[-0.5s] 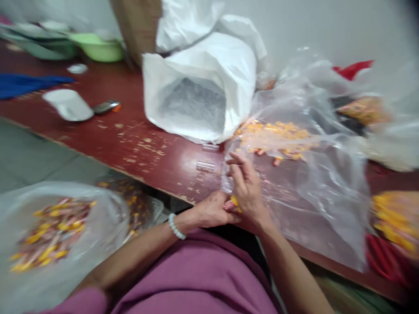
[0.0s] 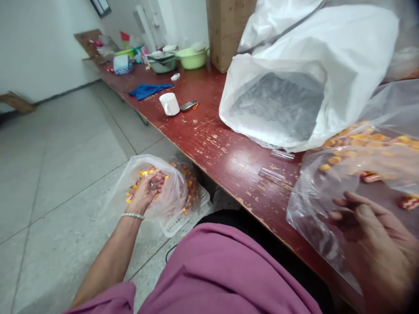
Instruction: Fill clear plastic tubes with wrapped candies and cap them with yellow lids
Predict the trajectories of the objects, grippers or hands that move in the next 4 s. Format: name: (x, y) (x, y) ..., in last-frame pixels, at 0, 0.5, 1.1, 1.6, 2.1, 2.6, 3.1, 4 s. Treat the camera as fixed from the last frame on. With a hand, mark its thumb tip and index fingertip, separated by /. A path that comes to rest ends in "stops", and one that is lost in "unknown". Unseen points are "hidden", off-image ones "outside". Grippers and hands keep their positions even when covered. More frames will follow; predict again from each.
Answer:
clear plastic tube: (272, 175) (272, 175) (265, 162) (260, 166) (279, 190) (273, 174) (292, 197) (291, 193)
clear plastic tube: (283, 155) (283, 155) (285, 155) (283, 170) (307, 180) (293, 186) (309, 202) hidden
yellow lid with wrapped candy: (410, 202) (410, 202) (410, 202) (410, 202) (410, 202) (418, 193) (352, 189) (296, 188)
right hand: (360, 205)/(352, 195) (325, 187)/(315, 178) (289, 161)/(283, 153) (290, 178)/(284, 166) (313, 187)/(309, 171) (414, 193)/(411, 187) (351, 189)/(357, 188) (375, 188)/(376, 185)

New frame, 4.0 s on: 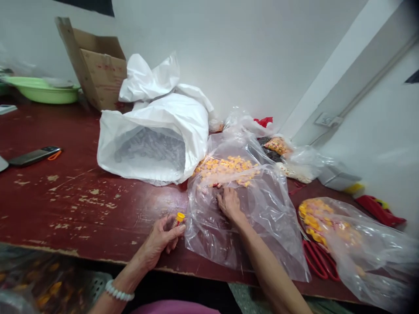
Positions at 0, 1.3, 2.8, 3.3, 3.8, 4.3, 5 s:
yellow lid with wrapped candy: (180, 217) (184, 223) (168, 220) hidden hidden hidden hidden
left hand: (187, 223)/(184, 224) (187, 241)/(186, 238) (179, 238)/(177, 230) outside outside (142, 166)/(149, 153) (158, 159)/(163, 153)
right hand: (218, 193)/(219, 190) (182, 236)/(181, 218) (161, 249)/(168, 214) (168, 248)/(171, 229) (173, 241)/(169, 232) (177, 242)/(171, 233) (176, 239)/(170, 233)

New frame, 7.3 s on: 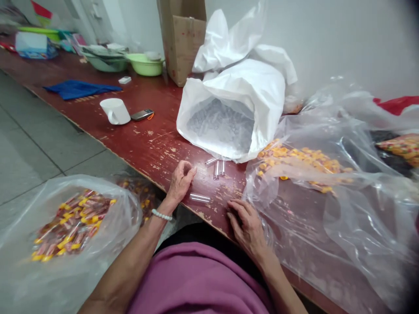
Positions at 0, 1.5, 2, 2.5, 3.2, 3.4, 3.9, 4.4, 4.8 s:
clear plastic tube: (200, 198) (227, 192) (225, 186) (225, 186) (228, 193) (232, 195) (233, 196) stops
yellow lid with wrapped candy: hidden hidden hidden hidden hidden (292, 191) (243, 194) (239, 194) (239, 197)
left hand: (195, 167)/(194, 168) (235, 191)/(232, 187) (239, 191)/(234, 188) (238, 193)/(234, 190) (242, 199)/(238, 194) (243, 202)/(240, 197) (245, 205)/(245, 200) stops
right hand: (232, 213)/(228, 204) (235, 201)/(234, 190) (271, 177)/(270, 173) (272, 179)/(274, 177) (280, 195)/(273, 191) (285, 193)/(281, 187) (248, 200)/(245, 196) (284, 201)/(281, 194) (293, 199)/(293, 194)

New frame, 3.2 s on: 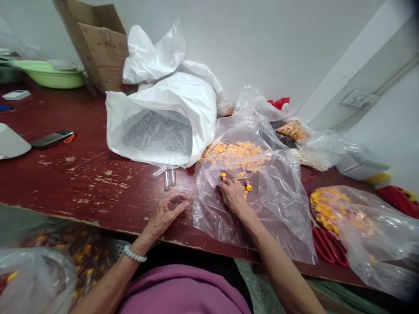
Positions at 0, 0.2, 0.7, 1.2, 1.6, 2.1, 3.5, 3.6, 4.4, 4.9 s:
clear plastic tube: (175, 201) (180, 202) (180, 203) (182, 202) (182, 205) (179, 207) (154, 222) (150, 225) hidden hidden
yellow lid with wrapped candy: hidden (226, 181) (185, 198) (186, 199) (186, 202) (184, 203) (155, 216) (150, 219) hidden hidden
left hand: (188, 202)/(186, 199) (189, 205)/(188, 202) (191, 207)/(192, 202) (190, 206)/(190, 201) (191, 208)/(191, 203) (191, 209)/(190, 208) (175, 224)/(175, 218) (170, 224)/(169, 219) unknown
right hand: (224, 187)/(219, 185) (222, 184)/(220, 180) (189, 202)/(187, 199) (221, 191)/(219, 186) (232, 187)/(232, 183) (187, 202)/(185, 198) (158, 237)/(151, 209) (153, 242)/(148, 209) (172, 174)/(173, 171) (182, 180)/(182, 173)

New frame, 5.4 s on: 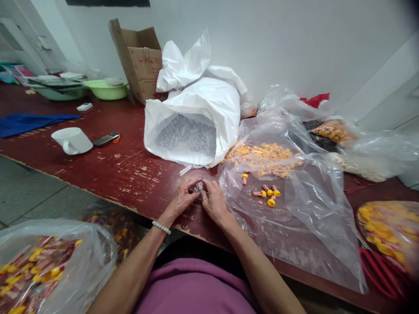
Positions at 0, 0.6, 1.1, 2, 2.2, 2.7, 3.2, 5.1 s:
clear plastic tube: (193, 188) (200, 186) (207, 196) (207, 196) (208, 197) (207, 197) hidden hidden
yellow lid with wrapped candy: (260, 194) (259, 193) (225, 195) (213, 193) (213, 194) (213, 195) hidden hidden
yellow lid with wrapped candy: (271, 202) (271, 202) (271, 202) (270, 200) (273, 199) (216, 194) hidden hidden
left hand: (199, 192)/(203, 180) (206, 191)/(205, 180) (217, 204)/(219, 197) (217, 202)/(218, 194) (217, 204)/(218, 199) (217, 204)/(215, 204) (218, 209)/(215, 209) (55, 227)/(35, 222)
right hand: (204, 190)/(200, 180) (259, 195)/(254, 186) (234, 198)/(226, 190) (262, 194)/(258, 188) (270, 197)/(271, 195) (210, 198)/(207, 187) (197, 178)/(201, 166) (270, 194)/(268, 186)

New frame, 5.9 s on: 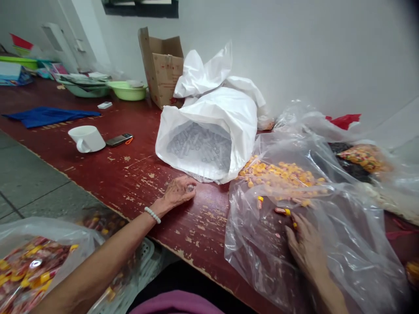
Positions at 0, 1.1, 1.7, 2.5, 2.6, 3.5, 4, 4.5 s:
clear plastic tube: (191, 187) (210, 178) (227, 222) (229, 221) (226, 222) (225, 225) (223, 230) (219, 226)
yellow lid with wrapped candy: (295, 224) (296, 223) (235, 231) (244, 220) (234, 220) (234, 227) (230, 231) (225, 226)
yellow lid with wrapped candy: (283, 211) (283, 211) (283, 211) (283, 211) (283, 211) (252, 222) (236, 228) (235, 224)
left hand: (194, 190)/(197, 187) (219, 181)/(216, 181) (240, 219)/(239, 218) (237, 237)/(240, 224) (237, 236)/(239, 225) (235, 239)/(238, 229) (234, 241)/(236, 234) (235, 241)/(234, 235)
right hand: (287, 226)/(287, 215) (294, 224)/(295, 218) (231, 230)/(234, 228) (240, 222)/(242, 214) (237, 227)/(237, 220) (272, 217)/(267, 210) (246, 215)/(240, 202) (257, 197)/(244, 191)

